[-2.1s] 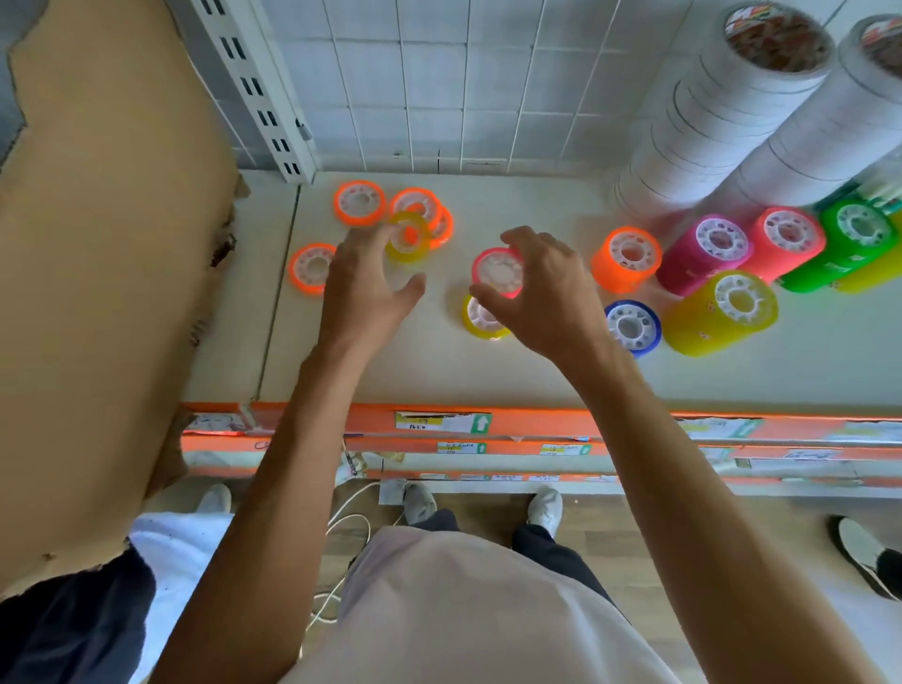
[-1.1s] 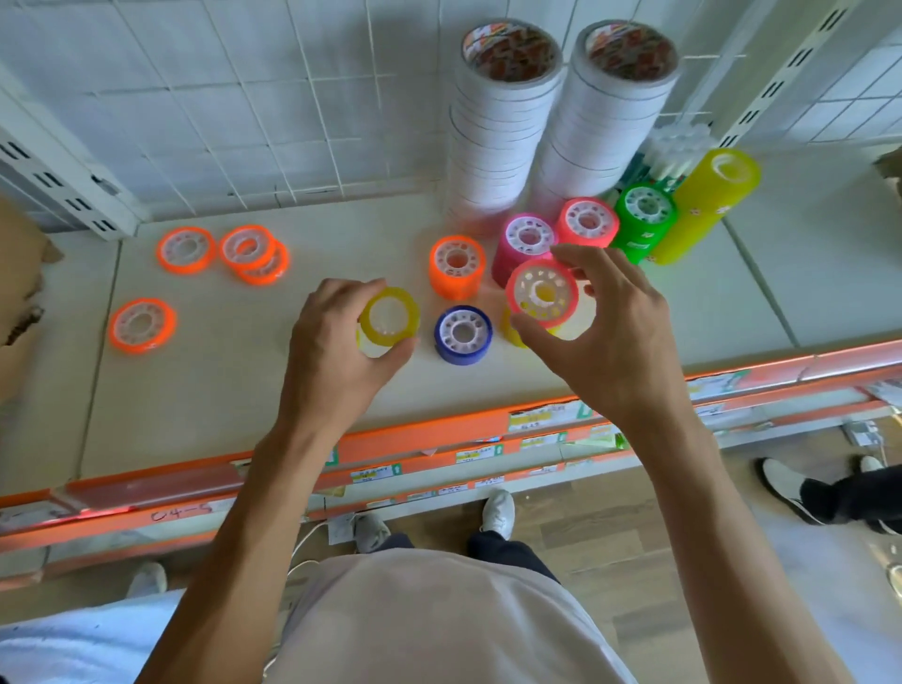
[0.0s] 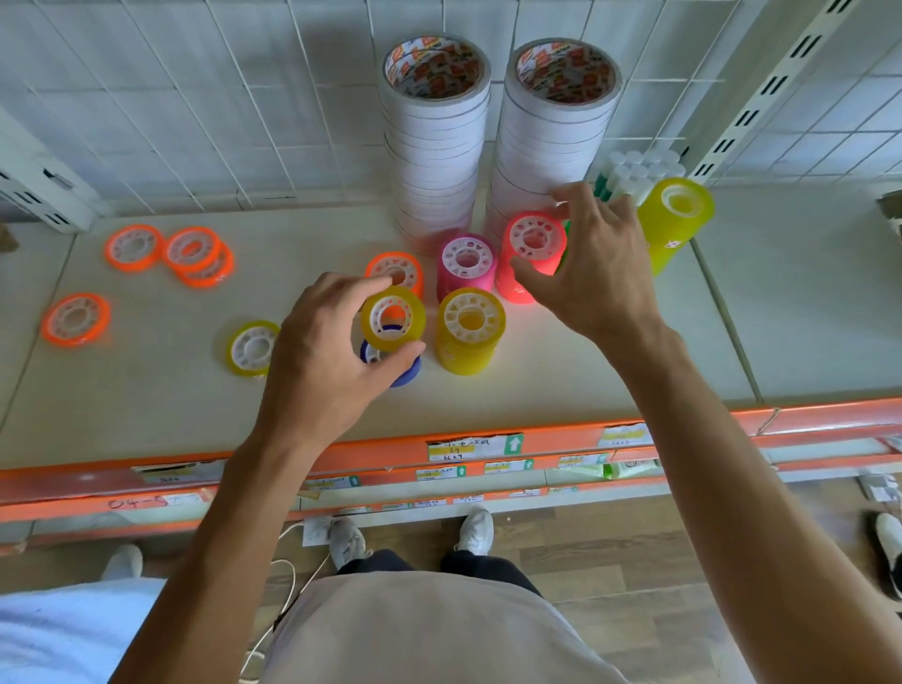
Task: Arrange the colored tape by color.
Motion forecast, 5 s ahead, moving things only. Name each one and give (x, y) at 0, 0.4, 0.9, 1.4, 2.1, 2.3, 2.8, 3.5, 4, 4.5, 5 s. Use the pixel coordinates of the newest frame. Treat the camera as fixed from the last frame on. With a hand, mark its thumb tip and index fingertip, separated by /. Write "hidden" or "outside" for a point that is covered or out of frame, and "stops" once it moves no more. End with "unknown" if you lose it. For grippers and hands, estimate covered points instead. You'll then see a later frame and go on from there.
translucent yellow tape roll: (393, 319) (393, 323) (389, 325) (431, 299) (684, 199) (688, 188) stops
yellow tape roll with white hub: (255, 348) (255, 348) (255, 348) (255, 348) (255, 348) (255, 348) (255, 348) (255, 348) (258, 350) (251, 349) (365, 347)
orange tape roll: (76, 319) (76, 319) (76, 319) (76, 319) (76, 319) (76, 319) (76, 319) (76, 319) (76, 319) (80, 311) (216, 323)
left hand: (418, 348)/(387, 285) (420, 350)/(387, 290) (413, 352)/(384, 291) (454, 337)/(434, 263) (700, 240)/(687, 176) (706, 226)/(689, 168) (708, 232)/(688, 172) (405, 355)/(392, 297) (172, 409)/(152, 357) (125, 331)/(83, 300) (233, 347)/(214, 298)
right hand: (511, 253)/(556, 202) (512, 254)/(560, 200) (507, 261)/(560, 219) (524, 295)/(555, 264) (680, 294)/(702, 263) (681, 303)/(699, 272) (684, 303)/(703, 272) (458, 328)/(459, 279) (240, 375)/(249, 322) (216, 374)/(244, 304) (321, 374)/(373, 298)

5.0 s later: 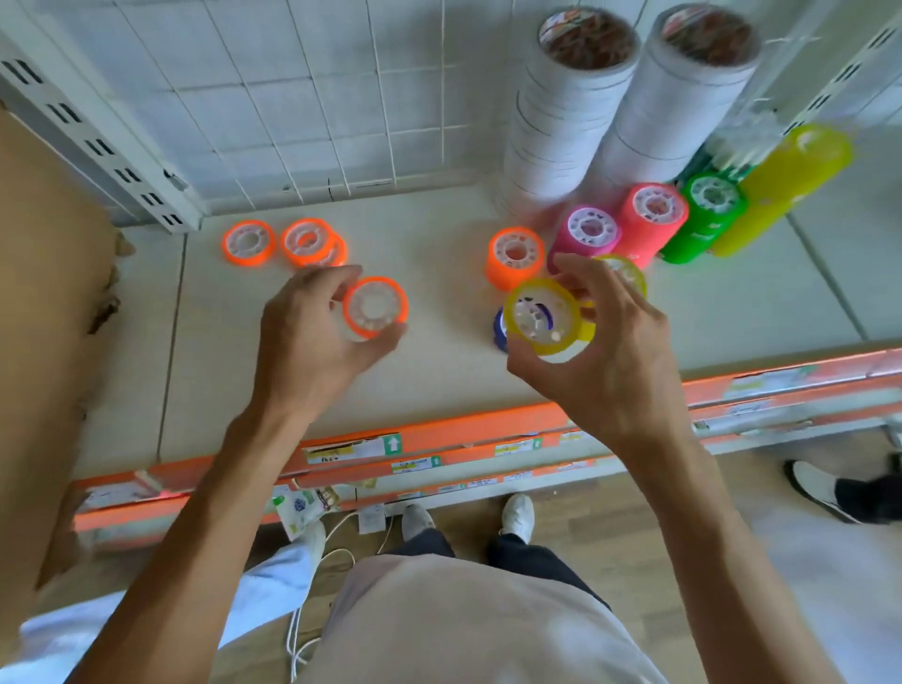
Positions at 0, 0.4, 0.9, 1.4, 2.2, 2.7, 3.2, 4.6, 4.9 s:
yellow tape roll with white hub: (543, 315) (624, 276) (626, 278) (620, 278) stops
orange tape roll: (375, 306) (527, 300) (533, 310) (533, 310) (529, 241) (524, 246) (526, 246) (516, 246) hidden
orange tape roll: (248, 243) (248, 243) (248, 243) (248, 243) (248, 243) (248, 243) (248, 243) (294, 314) (387, 286)
orange tape roll: (307, 240) (307, 240) (307, 240) (307, 240) (307, 240) (307, 240) (307, 240) (345, 282) (480, 249)
left hand: (402, 326)/(367, 282) (542, 329)/(518, 274) (545, 334)/(525, 286) (548, 336)/(524, 288) (545, 266)/(519, 224) (548, 268)/(513, 224) (549, 279)/(513, 228) (315, 320)/(286, 303) (408, 311)/(382, 268)
right hand: (514, 342)/(552, 267) (603, 296)/(630, 231) (604, 297)/(627, 230) (593, 309)/(615, 239) (595, 325)/(620, 243) (604, 326)/(634, 249) (612, 311)/(649, 237) (332, 309)/(358, 264) (467, 287)/(491, 221)

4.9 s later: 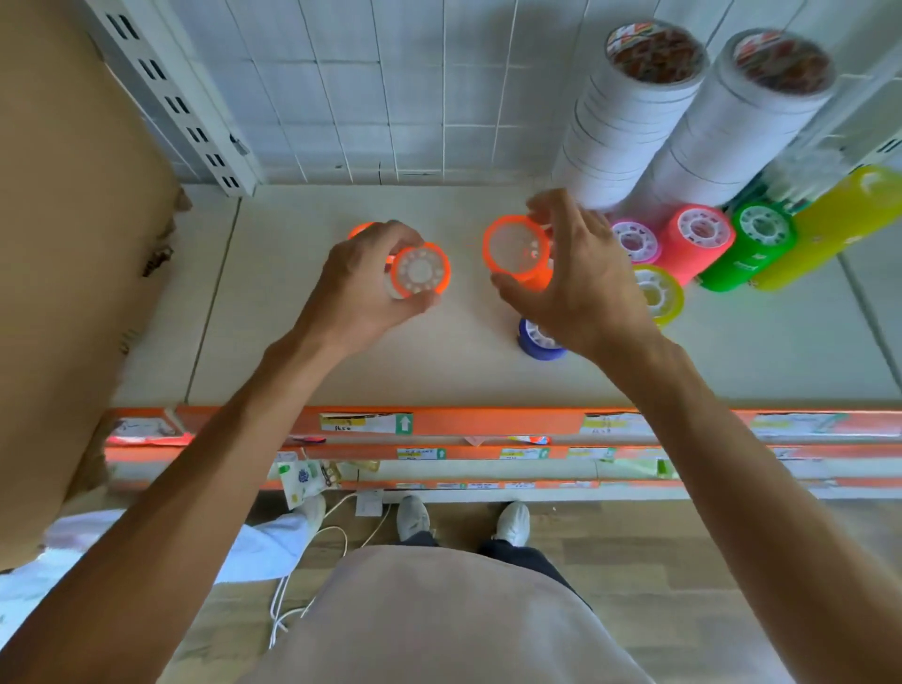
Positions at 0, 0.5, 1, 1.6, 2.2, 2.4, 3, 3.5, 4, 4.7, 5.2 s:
orange tape roll: (420, 271) (494, 269) (479, 286) (485, 289) (569, 242) (572, 240) (565, 244) stops
orange tape roll: (516, 247) (561, 247) (560, 249) (554, 247) hidden hidden hidden hidden hidden hidden hidden
left hand: (438, 297)/(418, 253) (509, 292)/(486, 249) (495, 309)/(472, 271) (501, 313)/(480, 272) (574, 270)/(562, 234) (580, 265)/(567, 230) (575, 270)/(564, 224) (577, 275)/(564, 218) (577, 276)/(555, 219) (378, 335)/(358, 264) (339, 331)/(320, 256)
right hand: (498, 281)/(531, 220) (548, 276)/(559, 211) (554, 292)/(541, 218) (565, 296)/(522, 231) (665, 273)/(675, 230) (674, 298)/(684, 258) (684, 326)/(691, 289) (668, 325)/(675, 289) (633, 304)/(641, 274) (420, 273)/(422, 230) (363, 261)/(365, 219)

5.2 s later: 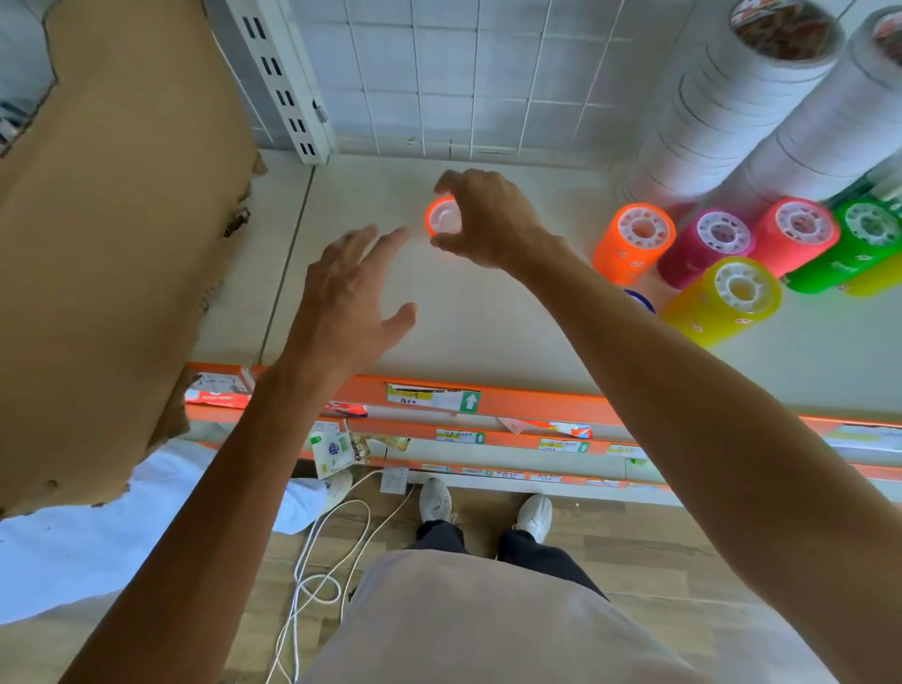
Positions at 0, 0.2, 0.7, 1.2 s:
orange tape roll: (448, 217) (496, 209) (653, 221) (649, 226)
left hand: (412, 303)/(400, 227) (444, 302)/(436, 228) (569, 303)/(566, 226) (566, 307)/(567, 231)
right hand: (436, 235)/(440, 193) (483, 237)/(495, 173) (643, 247)/(649, 188) (637, 250)/(645, 188)

